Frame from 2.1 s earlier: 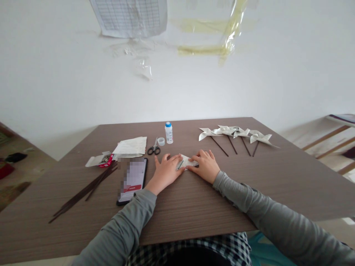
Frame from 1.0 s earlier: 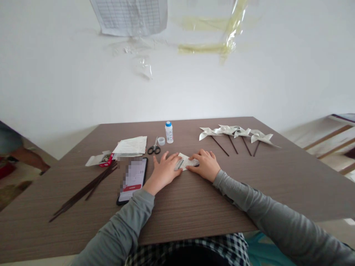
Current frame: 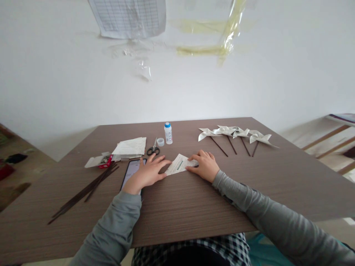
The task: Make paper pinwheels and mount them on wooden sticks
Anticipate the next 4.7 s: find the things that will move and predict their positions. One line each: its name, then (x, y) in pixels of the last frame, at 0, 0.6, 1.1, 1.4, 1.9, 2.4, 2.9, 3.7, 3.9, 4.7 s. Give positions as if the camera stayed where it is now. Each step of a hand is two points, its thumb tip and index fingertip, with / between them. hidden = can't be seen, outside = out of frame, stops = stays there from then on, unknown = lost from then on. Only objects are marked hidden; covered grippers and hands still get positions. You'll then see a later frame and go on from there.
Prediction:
left hand: (164, 174)/(171, 163) (165, 173)/(170, 161) (176, 168)/(178, 160) (176, 168)/(177, 159) (175, 169)/(176, 160) (174, 169)/(176, 160) (174, 169)/(176, 160) (181, 169)/(179, 163) (180, 170)/(178, 162) (167, 173)/(173, 163)
right hand: (186, 167)/(188, 161) (187, 167)/(188, 161) (185, 167)/(186, 160) (189, 166)/(186, 160) (197, 165)/(190, 160) (200, 166)/(190, 162) (205, 167)/(189, 162) (184, 170)/(189, 161) (184, 170)/(188, 161) (198, 167)/(190, 162)

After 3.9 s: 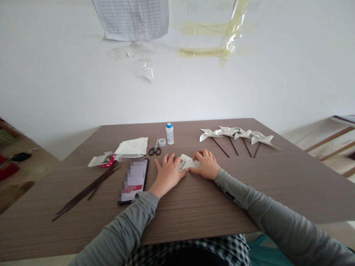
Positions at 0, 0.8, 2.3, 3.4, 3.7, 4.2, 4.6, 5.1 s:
left hand: (184, 169)/(182, 161) (172, 172)/(177, 163) (183, 170)/(179, 165) (172, 173)/(175, 167) (168, 173)/(173, 166) (168, 172)/(174, 168) (172, 172)/(176, 168) (174, 172)/(177, 169)
right hand: (188, 169)/(192, 161) (201, 166)/(194, 162) (189, 169)/(193, 163) (201, 167)/(194, 160) (205, 166)/(194, 160) (204, 163)/(195, 160) (198, 164)/(193, 157) (197, 164)/(192, 157)

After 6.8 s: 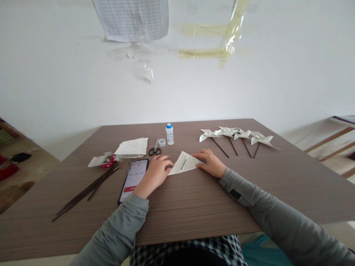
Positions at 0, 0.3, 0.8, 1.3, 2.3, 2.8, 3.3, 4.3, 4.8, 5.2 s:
square sheet of printed paper: (184, 163) (185, 164) (186, 164) (187, 169) (187, 170) (185, 166) (186, 166) (189, 164) stops
small black-handled scissors: (155, 149) (155, 149) (155, 149) (155, 149) (155, 149) (155, 149) (155, 149) (157, 148) (156, 146) (165, 153)
left hand: (167, 168)/(174, 167) (167, 168)/(174, 167) (168, 168)/(174, 168) (171, 174)/(174, 168) (183, 177)/(184, 167) (176, 171)/(179, 162) (176, 171)/(178, 162) (151, 154)/(153, 157) (151, 150)/(153, 154) (159, 159)/(162, 163)
right hand: (196, 165)/(189, 156) (198, 165)/(190, 157) (196, 162)/(193, 160) (194, 167)/(197, 169) (193, 169)/(192, 166) (195, 166)/(189, 158) (199, 161)/(191, 157) (198, 161)/(194, 157) stops

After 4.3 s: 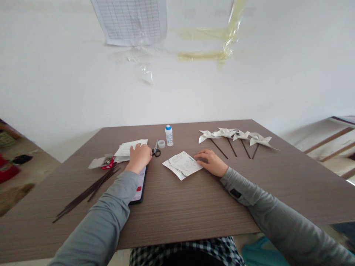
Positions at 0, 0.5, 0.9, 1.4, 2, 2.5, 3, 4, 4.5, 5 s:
small black-handled scissors: (155, 150) (155, 147) (163, 154) (180, 159) (183, 164) (192, 160) (195, 159) (197, 159) (196, 155) (196, 153)
left hand: (150, 156)/(152, 159) (149, 152)/(152, 155) (158, 161)/(161, 165) (176, 165)/(179, 168) (180, 173)/(182, 169) (177, 173)/(178, 165) (175, 173)/(179, 164) (178, 173)/(181, 168) (175, 174)/(177, 176) (175, 167)/(181, 171)
right hand: (196, 162)/(192, 159) (196, 161)/(192, 159) (197, 161)/(193, 159) (197, 162)/(193, 159) (189, 168)/(188, 169) (193, 162)/(197, 163) (199, 161)/(198, 158) (201, 161)/(200, 162) (201, 158)/(196, 157) (196, 161)/(195, 153)

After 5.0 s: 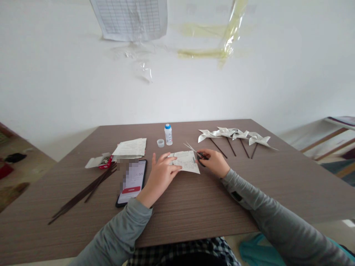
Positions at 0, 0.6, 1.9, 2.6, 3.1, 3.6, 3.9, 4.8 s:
square sheet of printed paper: (185, 162) (186, 162) (186, 158) (187, 145) (180, 140) (174, 139) (172, 139) (171, 136)
small black-handled scissors: (196, 153) (198, 155) hidden (202, 149) (201, 152) (194, 161) (191, 163) (185, 169)
left hand: (175, 168)/(182, 171) (178, 172)/(181, 163) (174, 167)/(178, 163) (185, 163)/(185, 164) (180, 158)/(180, 161) (176, 156)/(176, 159) (176, 154)/(173, 157) (178, 153)/(173, 155)

